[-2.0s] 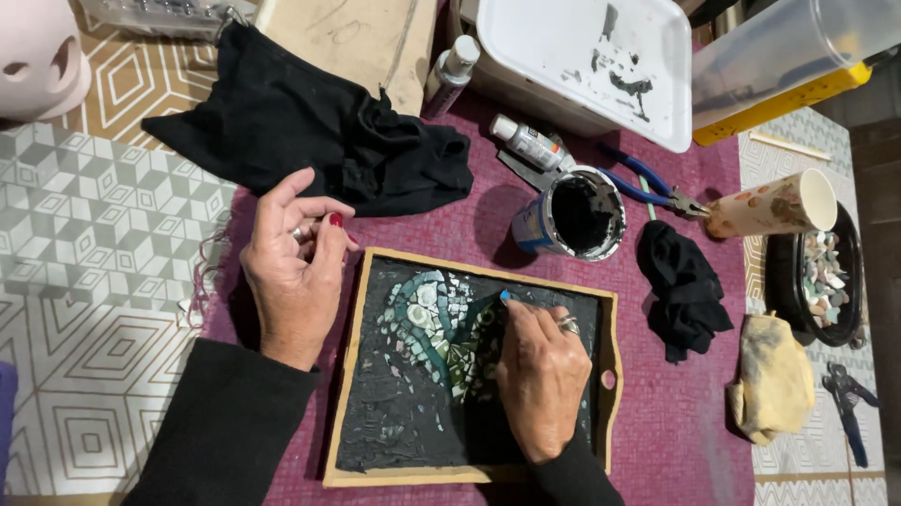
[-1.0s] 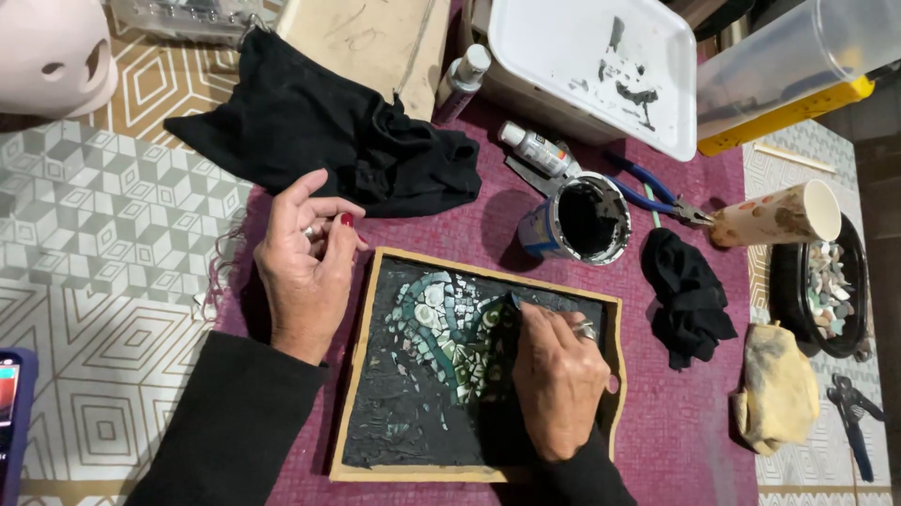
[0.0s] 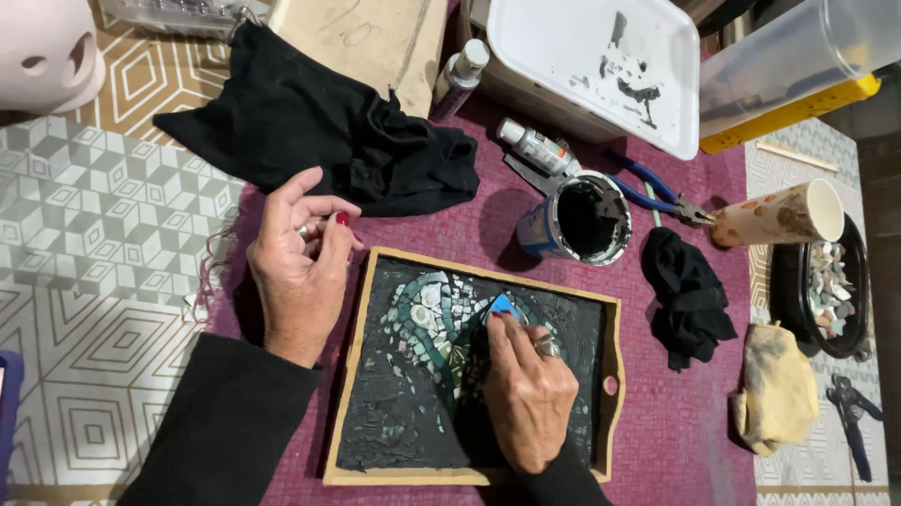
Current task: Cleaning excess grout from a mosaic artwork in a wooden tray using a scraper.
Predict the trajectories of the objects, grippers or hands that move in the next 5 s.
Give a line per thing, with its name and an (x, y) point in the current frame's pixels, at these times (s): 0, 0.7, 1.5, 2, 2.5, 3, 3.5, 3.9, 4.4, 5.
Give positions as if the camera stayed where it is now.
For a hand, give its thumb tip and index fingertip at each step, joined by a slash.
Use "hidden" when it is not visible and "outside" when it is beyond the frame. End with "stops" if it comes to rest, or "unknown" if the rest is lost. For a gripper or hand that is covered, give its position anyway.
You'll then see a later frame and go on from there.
blue plastic card scraper: (500, 305) (528, 312) (529, 309) (491, 303) (504, 299) (476, 314) (546, 311) (514, 316) (534, 329) (527, 313)
right hand: (507, 343)/(498, 314) (550, 330)/(539, 307) (543, 327)/(537, 307) (512, 336)/(497, 310) (530, 322)/(520, 301) (498, 348)/(479, 328) (573, 339)/(563, 323) (545, 336)/(534, 319) (568, 357)/(548, 331) (560, 339)/(541, 315)

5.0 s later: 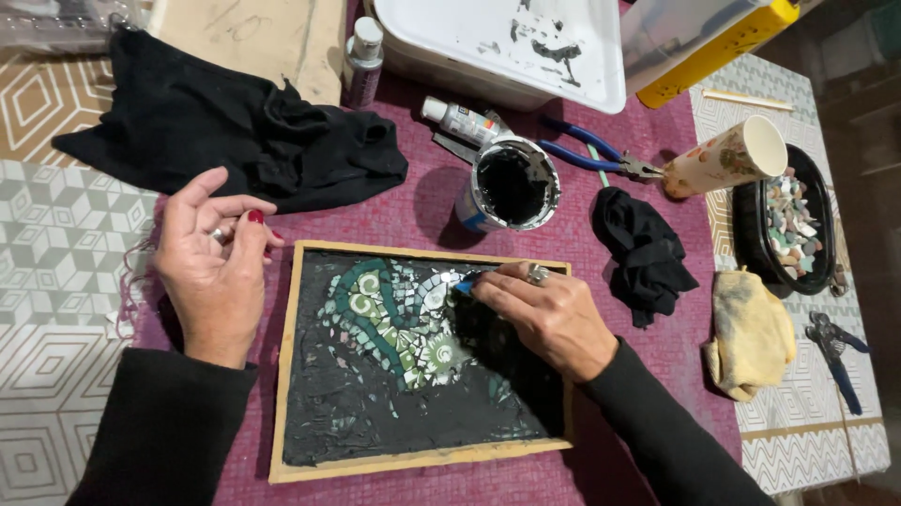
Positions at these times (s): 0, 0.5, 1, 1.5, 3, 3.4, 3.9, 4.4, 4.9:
blue plastic card scraper: (465, 287) (479, 323) (590, 255) (584, 208) (576, 234) (581, 237) (611, 209) (600, 200) (609, 207)
tub of black grout: (510, 187) (510, 187) (510, 187) (524, 189) (520, 189) (521, 189) (520, 187) (521, 186) (545, 197)
left hand: (256, 227)/(223, 178) (257, 227)/(224, 179) (436, 230)/(441, 135) (511, 232)/(498, 95) (503, 224)/(492, 85) (503, 223)/(489, 86) (501, 222)/(487, 85) (498, 226)/(480, 88) (443, 177)/(522, 111)
right hand: (501, 308)/(478, 287) (514, 343)/(492, 323) (612, 267)/(598, 245) (590, 221)/(583, 221) (618, 260)/(585, 240) (611, 271)/(581, 257) (626, 234)/(626, 226) (609, 217)/(613, 210) (616, 223)/(627, 219)

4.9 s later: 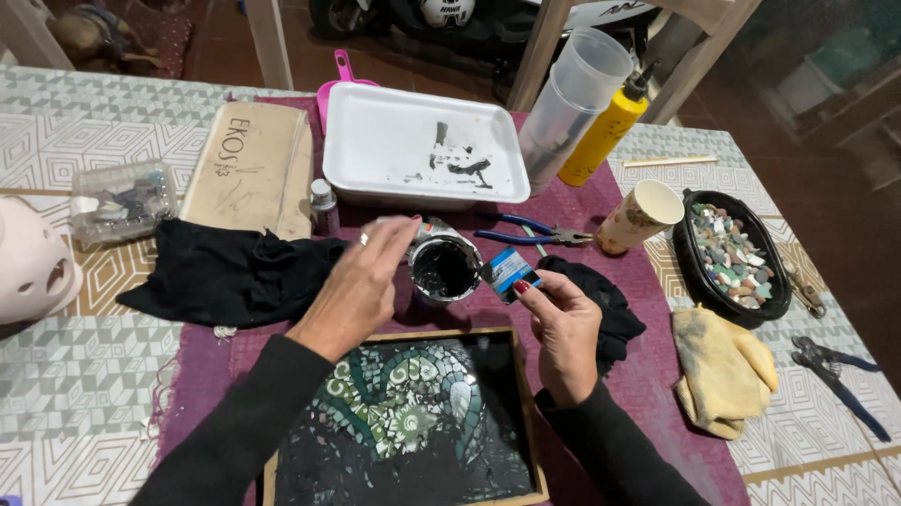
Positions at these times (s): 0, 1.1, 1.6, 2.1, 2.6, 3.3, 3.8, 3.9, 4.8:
blue plastic card scraper: (508, 273) (505, 305) (505, 306) (502, 327) (510, 332) (502, 320) (500, 316) (503, 315) (499, 336)
grout-stained strip of clear tape: hidden hidden hidden hidden (542, 319) (543, 218) (440, 171) (465, 183) (465, 183)
left hand: (373, 277)/(419, 217) (509, 345)/(517, 328) (504, 346)/(511, 332) (502, 328)/(503, 317) (506, 310)/(502, 320) (447, 180)/(442, 186) (373, 137)/(373, 162) (360, 137)/(360, 147) (475, 380)/(463, 353)
right hand: (516, 285)/(528, 279) (526, 318)/(519, 312) (522, 321)/(519, 312) (508, 328)/(500, 322) (501, 343)/(503, 331) (513, 342)/(520, 350) (517, 338)/(513, 323) (522, 336)/(518, 317) (528, 325)/(531, 345)

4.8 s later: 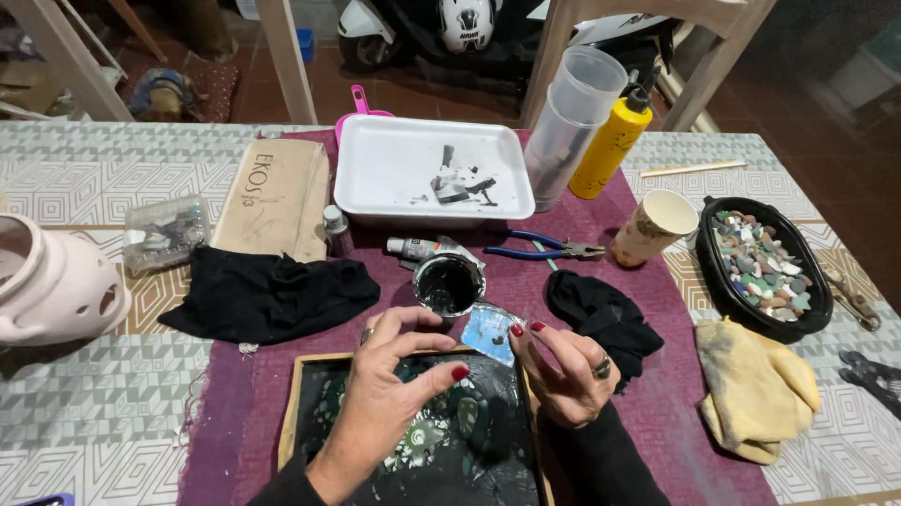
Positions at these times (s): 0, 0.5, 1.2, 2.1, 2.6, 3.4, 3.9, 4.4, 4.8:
blue plastic card scraper: (490, 335) (483, 343) (478, 366) (474, 375) (475, 371) (497, 347) (495, 338) (512, 317) (517, 312)
grout-stained strip of clear tape: hidden hidden hidden hidden hidden (487, 331) (472, 302) (442, 170) (420, 163)
left hand: (464, 376)/(455, 351) (460, 357)/(454, 345) (448, 392)/(446, 384) (454, 387)/(447, 385) (460, 362)/(447, 365) (477, 351)/(470, 353) (449, 282)/(449, 289) (420, 160)/(416, 172) (395, 154)/(390, 162)
right hand: (519, 324)/(519, 343) (503, 343)/(500, 335) (499, 362)/(488, 348) (498, 373)/(488, 359) (494, 366)/(485, 358) (497, 380)/(483, 361) (503, 353)/(508, 375) (523, 335)/(523, 343) (527, 328)/(526, 322)

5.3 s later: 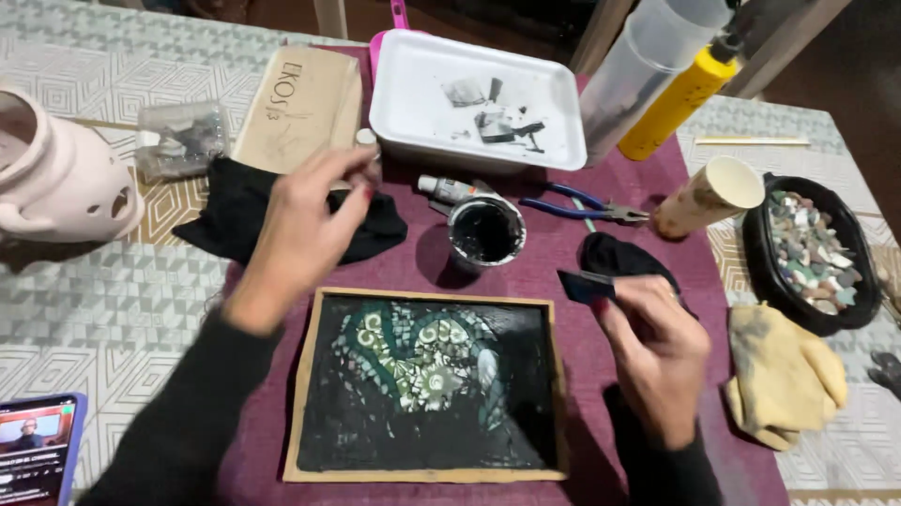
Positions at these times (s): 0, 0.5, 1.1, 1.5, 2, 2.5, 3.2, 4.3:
blue plastic card scraper: (584, 288) (467, 359) (461, 382) (476, 338) (479, 369) (489, 357) (488, 347) (476, 392)
left hand: (365, 188)/(377, 150) (266, 300)/(263, 273) (304, 293)/(297, 267) stops
right hand: (599, 311)/(600, 289) (495, 376)/(475, 357) (483, 406)/(469, 380) (501, 348)/(483, 333) (505, 372)/(489, 363) (511, 378)/(497, 356) (512, 361)/(497, 346) (493, 417)/(483, 389)

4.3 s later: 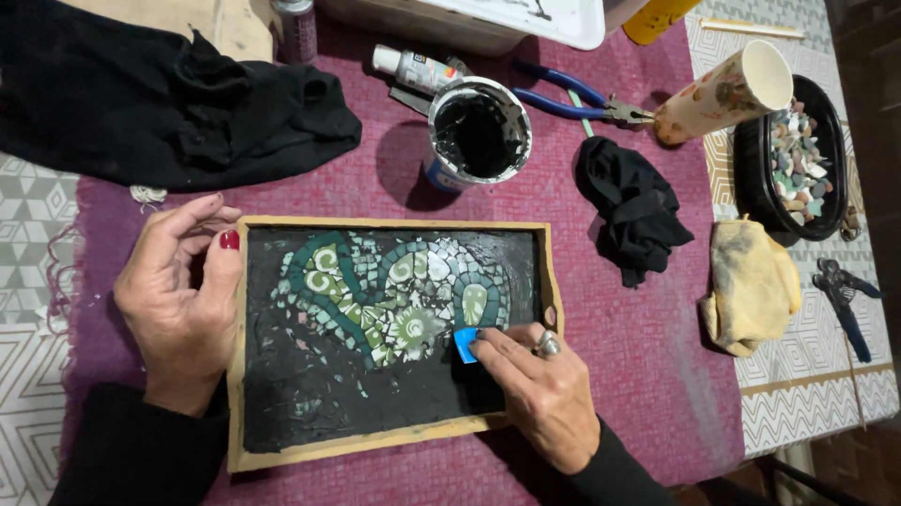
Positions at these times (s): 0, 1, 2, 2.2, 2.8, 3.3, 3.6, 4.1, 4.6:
blue plastic card scraper: (467, 344) (473, 364) (470, 352) (478, 358) (493, 336) (487, 349) (492, 312) (458, 363) (450, 373)
right hand: (489, 371)/(476, 342) (488, 394)/(480, 358) (495, 363)/(479, 342) (505, 379)/(488, 350) (517, 352)/(503, 329) (516, 367)/(497, 344) (524, 336)/(510, 308) (473, 393)/(465, 359) (464, 401)/(456, 370)

